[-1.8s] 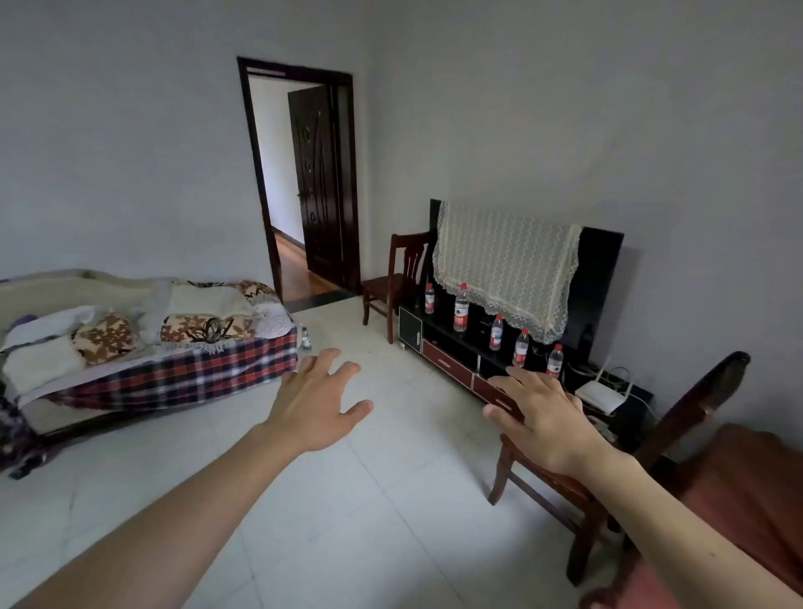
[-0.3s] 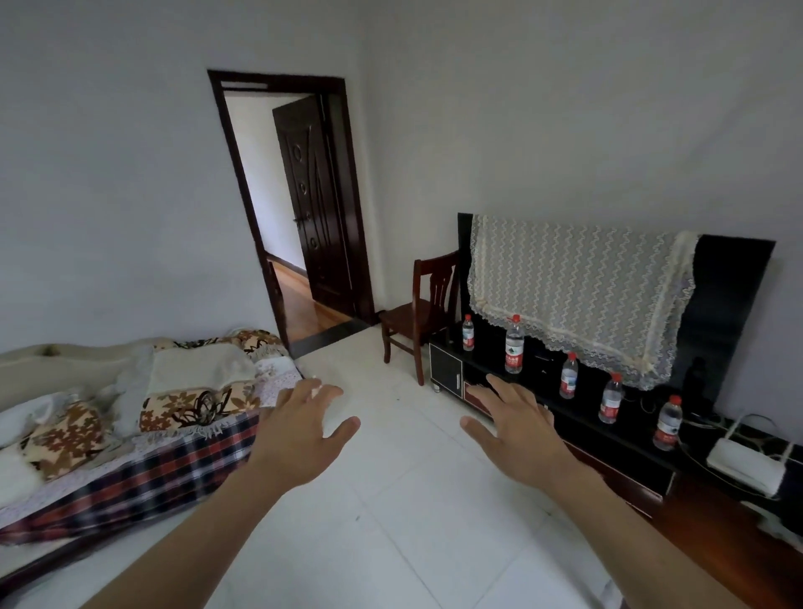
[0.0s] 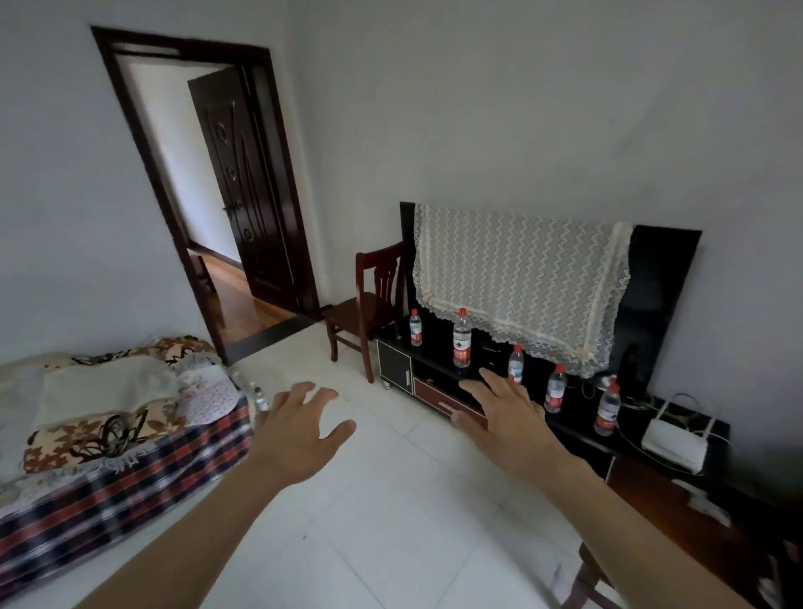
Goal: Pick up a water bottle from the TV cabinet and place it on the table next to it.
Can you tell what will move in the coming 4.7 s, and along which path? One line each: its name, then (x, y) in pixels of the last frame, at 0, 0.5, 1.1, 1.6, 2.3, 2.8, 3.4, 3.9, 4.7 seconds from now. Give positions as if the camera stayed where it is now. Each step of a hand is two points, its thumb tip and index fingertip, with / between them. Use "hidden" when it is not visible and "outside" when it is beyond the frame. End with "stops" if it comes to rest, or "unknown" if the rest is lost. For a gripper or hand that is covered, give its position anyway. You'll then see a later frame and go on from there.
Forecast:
left hand: (352, 418)/(337, 392) (392, 337)/(382, 324) (387, 303)/(380, 297) (398, 271)/(390, 266) (389, 253)/(387, 255) (403, 262)/(401, 264) (408, 278)/(409, 287) (408, 308)/(412, 305) (414, 324)/(417, 316)
right hand: (456, 410)/(461, 378) (458, 333)/(467, 320) (430, 295)/(436, 288) (430, 262)/(436, 265) (414, 258)/(423, 258) (420, 268)/(427, 271) (419, 287)/(429, 288) (416, 305)/(426, 307) (422, 321)/(431, 324)

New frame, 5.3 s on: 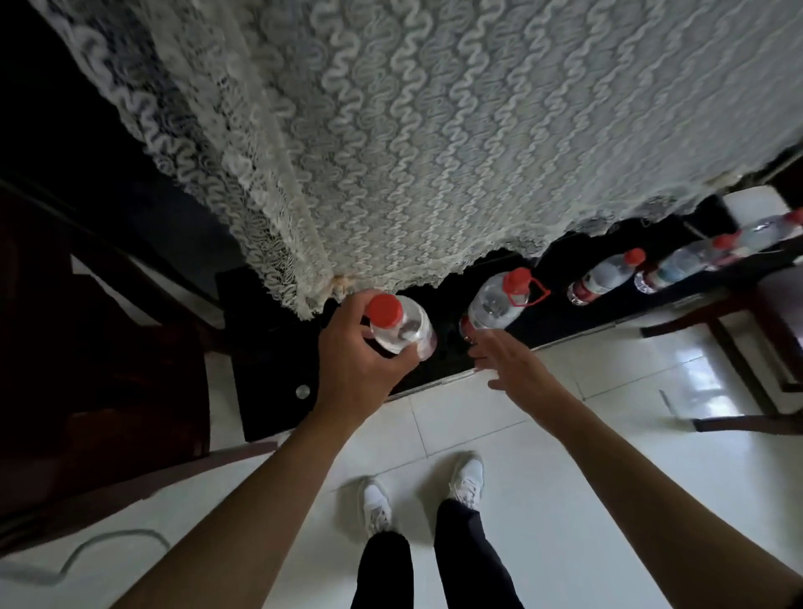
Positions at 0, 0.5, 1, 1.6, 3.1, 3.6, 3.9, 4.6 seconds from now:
small water bottle with red cap: (403, 326) (578, 262) outside hidden hidden hidden hidden hidden
left hand: (416, 346)/(390, 304) (660, 286)/(580, 192) outside unknown
right hand: (477, 333)/(468, 353) (705, 277)/(623, 291) outside unknown

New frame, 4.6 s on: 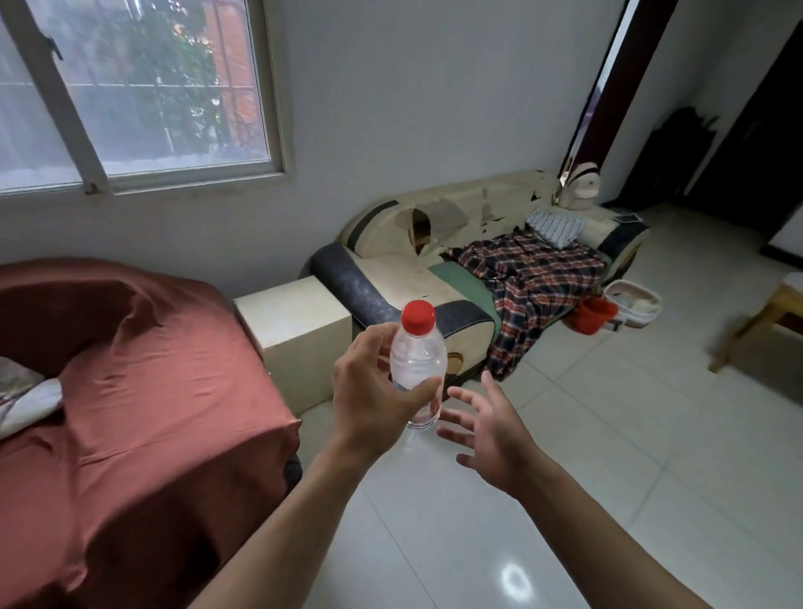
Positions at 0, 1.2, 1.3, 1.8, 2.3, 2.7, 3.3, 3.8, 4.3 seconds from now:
small water bottle with red cap: (418, 364) (396, 223) (386, 219) (333, 195) (310, 197) (304, 194) (274, 218) (275, 242) (277, 259)
left hand: (441, 378)/(406, 329) (403, 229)/(385, 213) (393, 224)/(375, 209) (342, 196)/(327, 187) (319, 201)/(305, 194) (313, 199)/(298, 193) (284, 224)/(270, 217) (283, 247)/(272, 240) (284, 264)/(275, 258)
right hand: (483, 374)/(444, 390) (427, 243)/(407, 263) (417, 238)/(399, 258) (364, 217)/(353, 238) (337, 219)/(327, 237) (328, 215)/(319, 229) (299, 232)/(291, 245) (303, 247)/(296, 257) (306, 248)/(302, 258)

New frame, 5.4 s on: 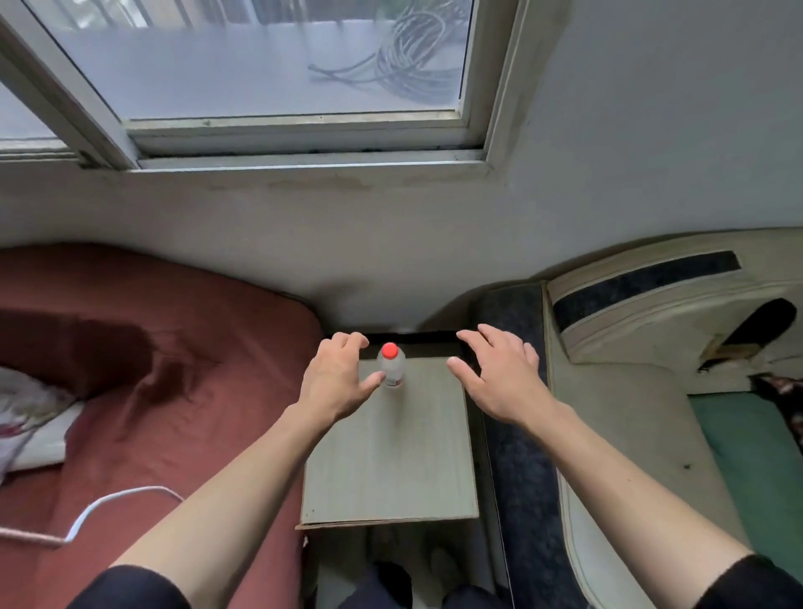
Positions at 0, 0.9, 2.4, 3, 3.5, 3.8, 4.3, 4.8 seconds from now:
left hand: (383, 373)/(365, 345) outside unknown
right hand: (454, 355)/(461, 329) outside/(189, 527) unknown

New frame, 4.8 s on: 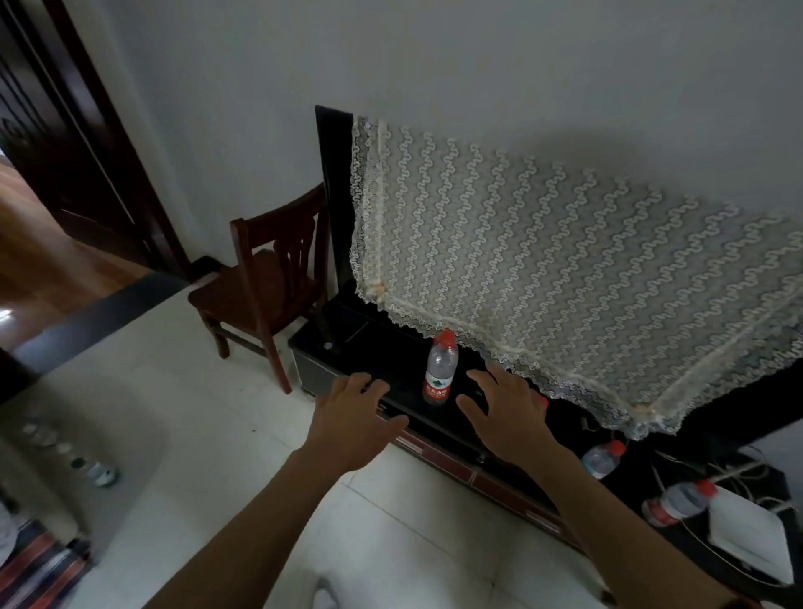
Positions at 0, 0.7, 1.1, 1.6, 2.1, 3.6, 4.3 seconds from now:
large water bottle with red cap and handle: (440, 368) (440, 368) (440, 368) (440, 368) (440, 368) (483, 329) (573, 276)
left hand: (405, 414)/(386, 382) (378, 325)/(374, 307) (410, 302)/(407, 290) (416, 313)/(424, 300) (424, 342)/(435, 325) (477, 327)/(487, 304) (574, 265)/(589, 245)
right hand: (460, 394)/(470, 369) (435, 336)/(454, 326) (456, 323)/(475, 318) (445, 339)/(471, 340) (438, 357)/(461, 362) (494, 361)/(498, 374) (603, 368)/(575, 378)

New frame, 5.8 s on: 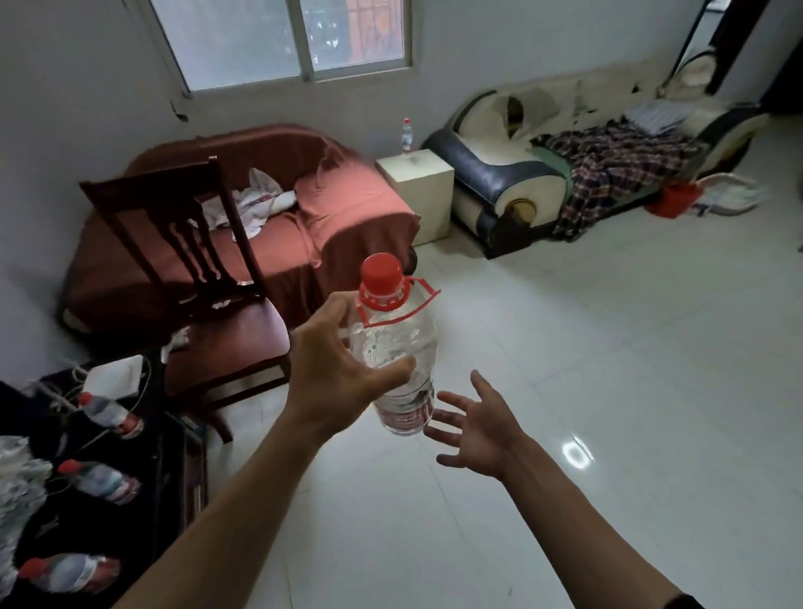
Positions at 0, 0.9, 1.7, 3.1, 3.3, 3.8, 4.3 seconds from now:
large water bottle with red cap and handle: (395, 349) (444, 175) (493, 103) (478, 55) (472, 51) (444, 49) (428, 63)
left hand: (417, 356)/(381, 302) (456, 176)/(443, 149) (502, 106)/(490, 82) (484, 55)/(474, 41) (477, 52)/(470, 36) (448, 48)/(440, 40) (432, 64)/(423, 56)
right hand: (469, 374)/(435, 398) (508, 236)/(475, 255) (529, 157)/(503, 174) (501, 96)/(483, 110) (493, 91)/(476, 104) (467, 81)/(454, 97) (442, 95)/(434, 110)

